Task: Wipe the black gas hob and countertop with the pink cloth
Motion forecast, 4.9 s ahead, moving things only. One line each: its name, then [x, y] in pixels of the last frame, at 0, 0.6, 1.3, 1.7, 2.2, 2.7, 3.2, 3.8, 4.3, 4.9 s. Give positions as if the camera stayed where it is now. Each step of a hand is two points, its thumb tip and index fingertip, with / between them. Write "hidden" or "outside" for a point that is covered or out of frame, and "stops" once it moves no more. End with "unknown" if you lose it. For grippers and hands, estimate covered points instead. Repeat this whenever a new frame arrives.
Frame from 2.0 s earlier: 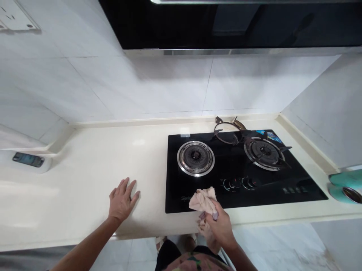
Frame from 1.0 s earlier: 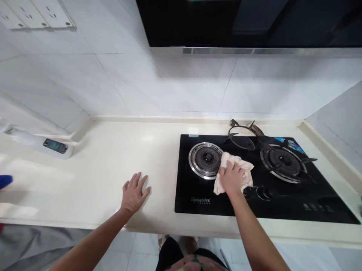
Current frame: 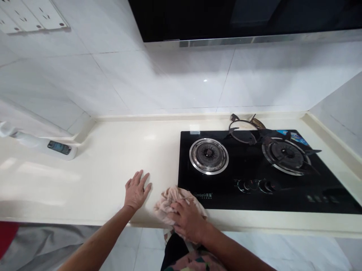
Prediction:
pink cloth with purple band: [178, 206] [255, 223] [210, 194] [170, 215] [188, 200] [162, 210] [165, 211] [170, 187] [187, 167] [170, 201]
left hand: [149, 184]/[148, 175] [149, 184]/[149, 175] [150, 184]/[150, 175] [150, 185]/[149, 175] [151, 185]/[150, 176] [150, 186]/[150, 177] [164, 224]/[162, 202] [176, 193]/[176, 177] [185, 164]/[188, 162] [169, 209]/[172, 194]
right hand: [172, 228]/[167, 216] [251, 230]/[254, 226] [201, 196]/[204, 186] [167, 226]/[161, 218] [221, 181]/[217, 176] [159, 213]/[156, 199] [213, 188]/[219, 181] [208, 182]/[217, 176] stops

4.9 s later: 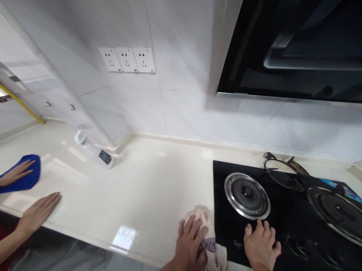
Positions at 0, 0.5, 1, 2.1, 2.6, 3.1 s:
pink cloth with purple band: [205, 239] [212, 188] [200, 162] [181, 199] [170, 230] [161, 172]
left hand: [205, 251]/[210, 230] [220, 189]/[218, 179] [207, 162]/[205, 154] [188, 202]/[178, 185] [179, 231]/[178, 209] [170, 169]/[162, 162]

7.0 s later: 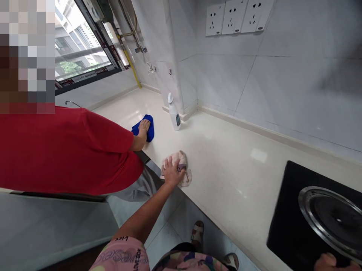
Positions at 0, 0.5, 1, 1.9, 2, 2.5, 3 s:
pink cloth with purple band: [178, 167] [223, 216] [166, 168] [253, 247] [262, 254] outside outside
left hand: [183, 171]/[179, 160] [222, 238]/[227, 216] [166, 180]/[170, 166] outside/[276, 264] outside outside outside

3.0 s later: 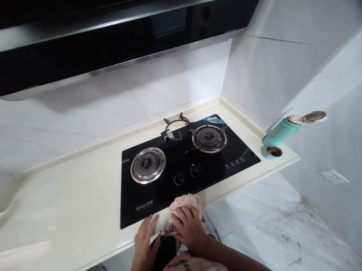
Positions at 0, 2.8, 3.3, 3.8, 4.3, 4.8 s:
pink cloth with purple band: [184, 212] [194, 195] [194, 195] [194, 195] [208, 194] [202, 160]

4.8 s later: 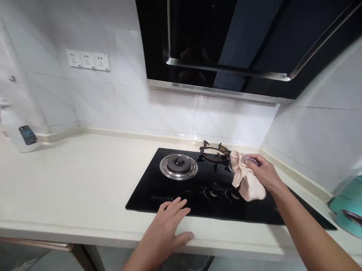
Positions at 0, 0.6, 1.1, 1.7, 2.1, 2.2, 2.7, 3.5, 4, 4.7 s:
pink cloth with purple band: [245, 177] [224, 174] [224, 180] [243, 186] [290, 209] [288, 209] [233, 234] [235, 215] [182, 223] [279, 227]
left hand: [187, 235]/[190, 211] [188, 237]/[190, 212] [187, 235]/[190, 211] [187, 228]/[189, 209] [188, 227]/[189, 209] [188, 227]/[190, 209] [189, 229]/[190, 210] [191, 233]/[191, 212] [178, 210]/[177, 189] [187, 224]/[185, 206]
right hand: [244, 161]/[243, 159] [215, 166]/[218, 164] [219, 178]/[217, 174] [242, 180]/[238, 176] [286, 199]/[286, 191] [284, 200]/[286, 194] [236, 227]/[230, 218] [221, 200]/[221, 202] [167, 211]/[166, 201] [277, 212]/[274, 203]

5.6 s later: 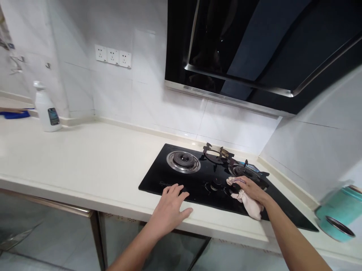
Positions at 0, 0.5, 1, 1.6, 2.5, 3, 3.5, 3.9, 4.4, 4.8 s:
pink cloth with purple band: [248, 197] [239, 190] [241, 190] [208, 174] [187, 186] [252, 211] [226, 210] [175, 206] [198, 221] [231, 234]
left hand: [189, 208]/[188, 195] [190, 208]/[189, 196] [190, 208]/[189, 195] [191, 209]/[189, 196] [184, 193]/[182, 179] [189, 198]/[185, 188] [190, 199]/[188, 187] [174, 208]/[177, 192] [212, 246]/[212, 217] [239, 250]/[241, 226]
right hand: [237, 180]/[232, 181] [225, 171]/[222, 175] [230, 176]/[233, 177] [209, 175]/[208, 171] [181, 193]/[181, 182] [256, 219]/[255, 210] [223, 216]/[227, 209] [156, 224]/[165, 198] [253, 207]/[247, 206] [249, 207]/[246, 204]

